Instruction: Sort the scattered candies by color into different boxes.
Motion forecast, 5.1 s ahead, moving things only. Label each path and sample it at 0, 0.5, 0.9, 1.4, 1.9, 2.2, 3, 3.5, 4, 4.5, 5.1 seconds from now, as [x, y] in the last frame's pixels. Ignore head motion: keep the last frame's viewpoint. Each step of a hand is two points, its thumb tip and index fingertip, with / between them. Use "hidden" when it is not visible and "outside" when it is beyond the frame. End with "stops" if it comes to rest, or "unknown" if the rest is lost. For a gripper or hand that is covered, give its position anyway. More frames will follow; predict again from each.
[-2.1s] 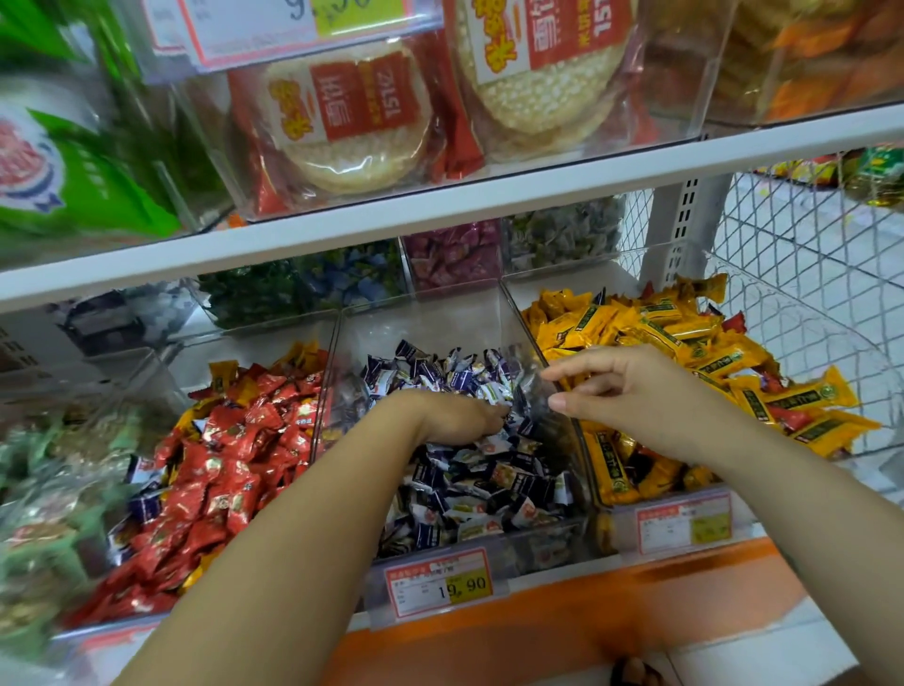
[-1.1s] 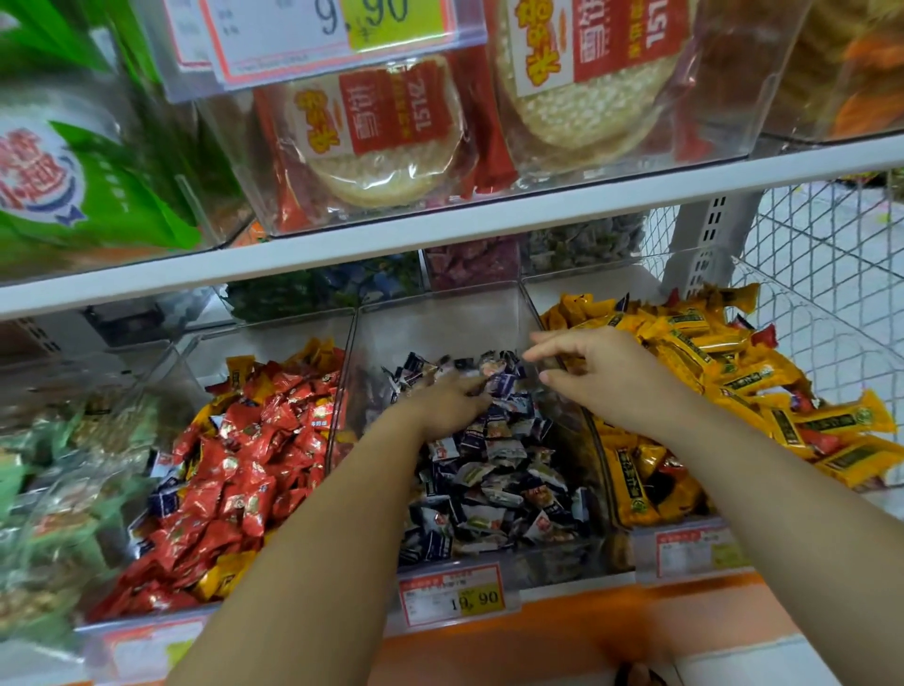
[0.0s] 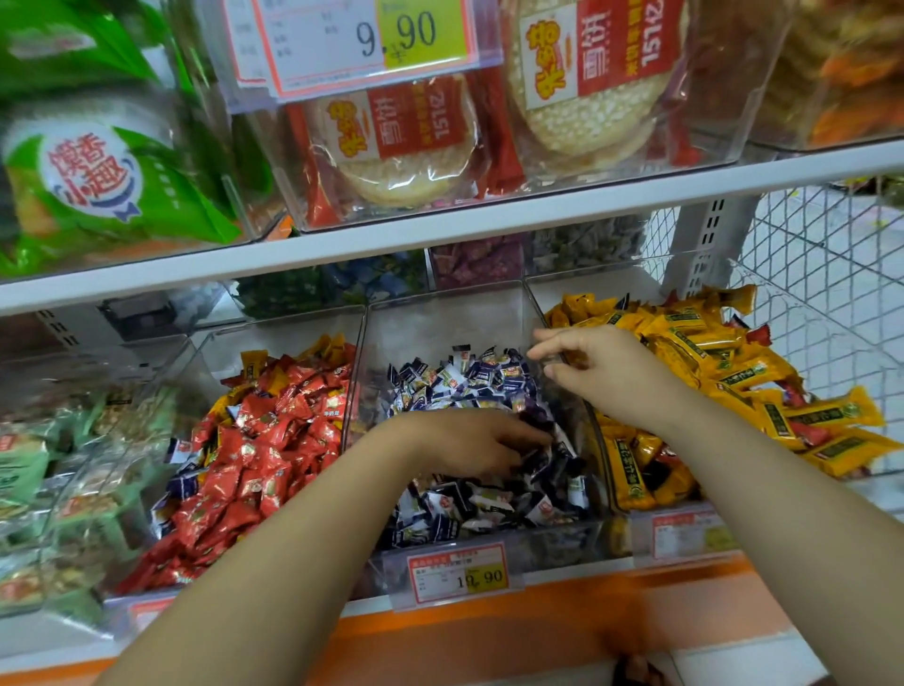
left hand: [509, 447]/[546, 429] [444, 373]/[475, 350] [530, 473]/[564, 469] [486, 396]/[516, 383] [542, 487]/[560, 488] [533, 414]/[544, 423] [372, 419]/[404, 393] [364, 430]/[387, 397] stops
right hand: [545, 363]/[523, 348] [547, 366]/[523, 354] [564, 392]/[539, 377] [565, 394]/[541, 381] [569, 394]/[544, 382] [568, 392]/[543, 380] [443, 472]/[410, 474] [443, 432]/[399, 409] [425, 452]/[422, 481] [393, 457]/[372, 475] [430, 418]/[402, 432]

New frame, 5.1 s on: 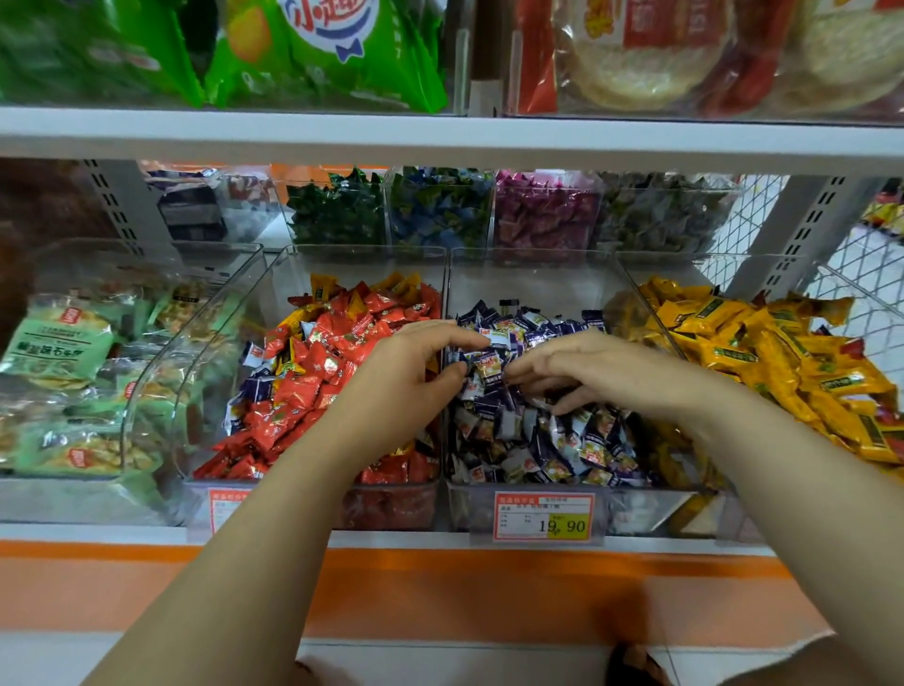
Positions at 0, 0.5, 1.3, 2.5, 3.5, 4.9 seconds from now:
left hand: [464, 361]/[495, 333] [576, 399]/[602, 407] [597, 383]/[603, 410] [586, 456]/[600, 432] [597, 430]/[605, 418] [611, 404]/[613, 398]
right hand: [526, 364]/[496, 373] [668, 370]/[647, 366] [696, 375]/[652, 367] [693, 373]/[653, 369] [689, 375]/[654, 369] [676, 357]/[651, 340]

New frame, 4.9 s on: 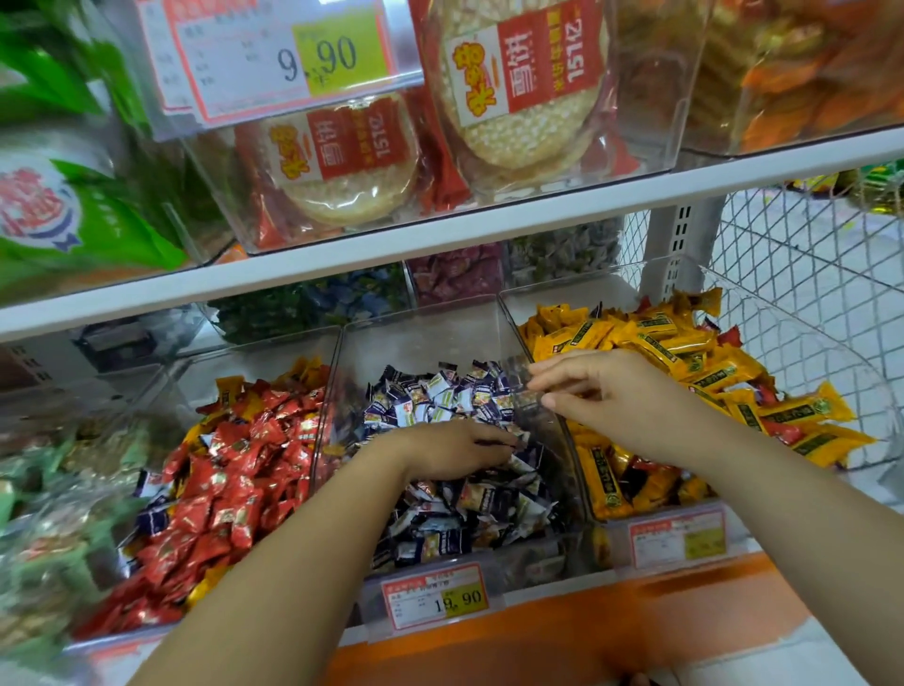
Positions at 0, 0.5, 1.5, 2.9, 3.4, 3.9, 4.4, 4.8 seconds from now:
left hand: [514, 447]/[523, 436] [364, 369]/[387, 339] [338, 410]/[361, 377] [334, 408]/[361, 379] [337, 408]/[361, 381] [317, 446]/[339, 412] stops
right hand: [540, 397]/[518, 384] [451, 385]/[429, 368] [436, 434]/[447, 430] [406, 475]/[371, 458] [432, 408]/[400, 389] [443, 483]/[406, 480] [414, 445]/[383, 448] [405, 528]/[366, 526]

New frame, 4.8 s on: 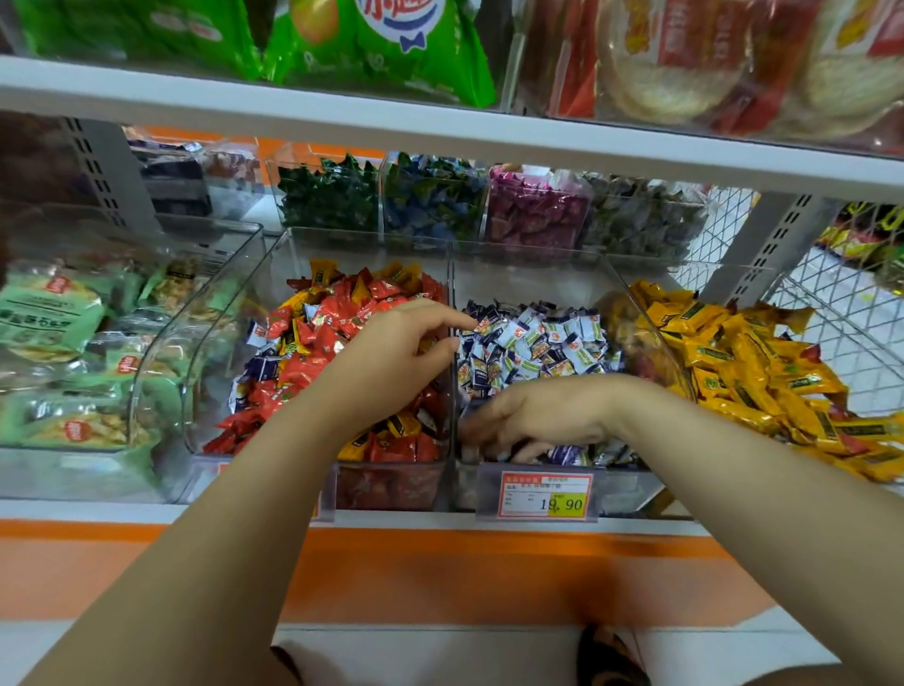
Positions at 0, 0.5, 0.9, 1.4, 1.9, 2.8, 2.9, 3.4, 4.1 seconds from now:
yellow wrapped candy: hidden hidden hidden hidden hidden hidden [299, 366] [281, 376] [520, 301]
left hand: [457, 336]/[482, 316] [459, 333]/[485, 311] [403, 329]/[432, 304] [357, 344]/[383, 319] [244, 359]/[276, 326] [224, 334]/[248, 306] [223, 336]/[248, 309] [216, 339]/[242, 312] [398, 322]/[421, 294]
right hand: [502, 437]/[455, 429] [508, 390]/[469, 357] [476, 410]/[467, 379] [476, 396]/[471, 365] [374, 359]/[350, 336] [288, 370]/[267, 346] [302, 365]/[283, 341] [277, 384]/[264, 351] [519, 313]/[534, 294]

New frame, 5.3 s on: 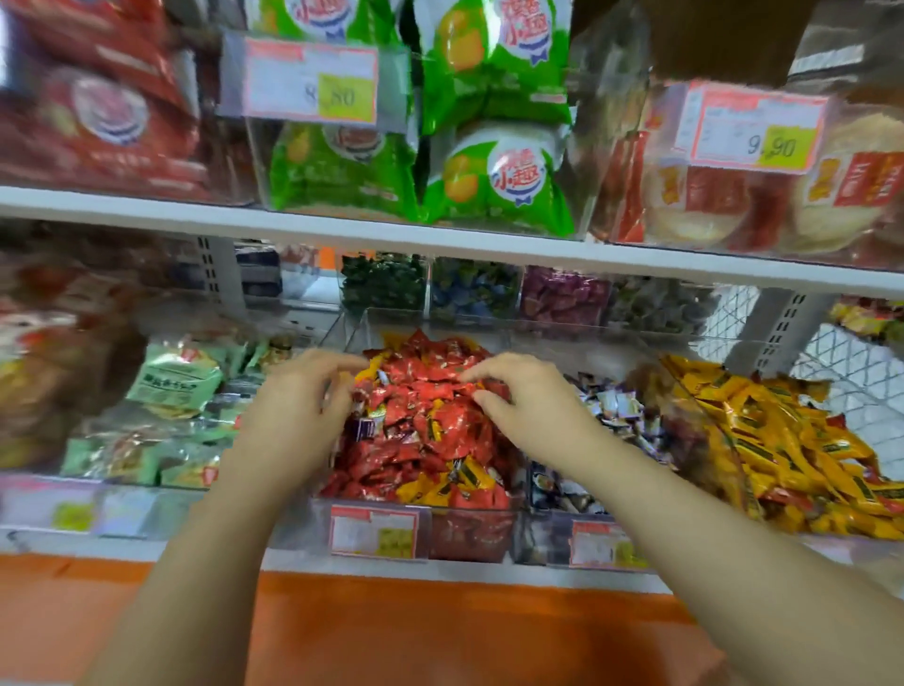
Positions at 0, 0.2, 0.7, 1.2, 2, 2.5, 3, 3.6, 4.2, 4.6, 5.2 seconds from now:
yellow wrapped candies: [424, 489] [424, 489] [424, 489] [406, 467] [469, 399] [739, 385] hidden hidden hidden hidden hidden
yellow candies with black labels: [473, 475] [473, 475] [473, 475] [473, 475] [473, 475] [473, 475] [473, 475] [473, 475] [477, 482] [413, 414] [467, 401]
left hand: [348, 378]/[368, 360] [346, 383]/[363, 367] [392, 413]/[412, 396] [379, 402]/[399, 382] [421, 389]/[441, 373] [569, 389]/[585, 375] [568, 396]/[587, 382] [466, 412]/[483, 398] [474, 486]/[492, 468] [422, 417]/[422, 393] [443, 459]/[431, 452]
right hand: [472, 385]/[453, 372] [434, 453]/[419, 451] [429, 496]/[383, 441] [398, 493]/[376, 449] [465, 405]/[473, 396] [748, 393]/[764, 395] [749, 415]/[736, 390] [611, 383]/[592, 376] [509, 446]/[491, 420] stops

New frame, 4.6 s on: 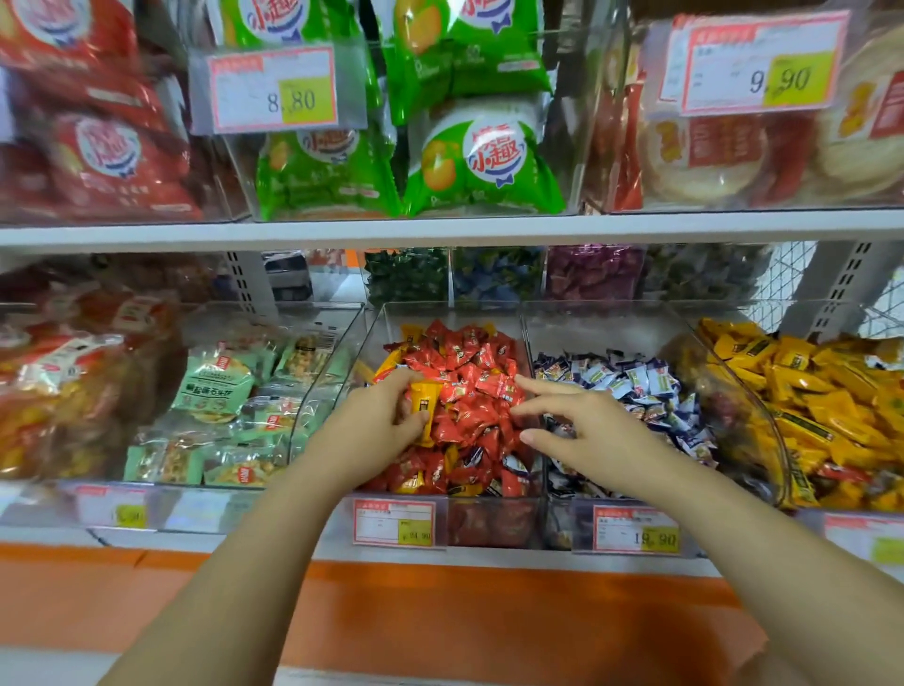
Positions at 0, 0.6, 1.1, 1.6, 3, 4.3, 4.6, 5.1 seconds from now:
yellow candies with black labels: [422, 407] [474, 390] [524, 374] [850, 363] hidden hidden hidden hidden
yellow wrapped candy: hidden hidden hidden hidden hidden [462, 439] [510, 370] [719, 352]
red wrapped candy: hidden hidden hidden hidden hidden hidden [528, 377] [694, 373]
left hand: [431, 410]/[431, 386] [457, 449]/[448, 442] [526, 366]/[526, 361] [837, 345]/[821, 342] [439, 484]/[461, 473] [457, 456]/[479, 431] [514, 385]/[524, 358] [681, 365]/[681, 314]
right hand: [517, 431]/[499, 406] [518, 430]/[501, 405] [620, 392]/[603, 375] [901, 384]/[898, 372] [517, 410]/[501, 392] [573, 417]/[550, 404] [623, 412]/[598, 391] [667, 375]/[672, 348]

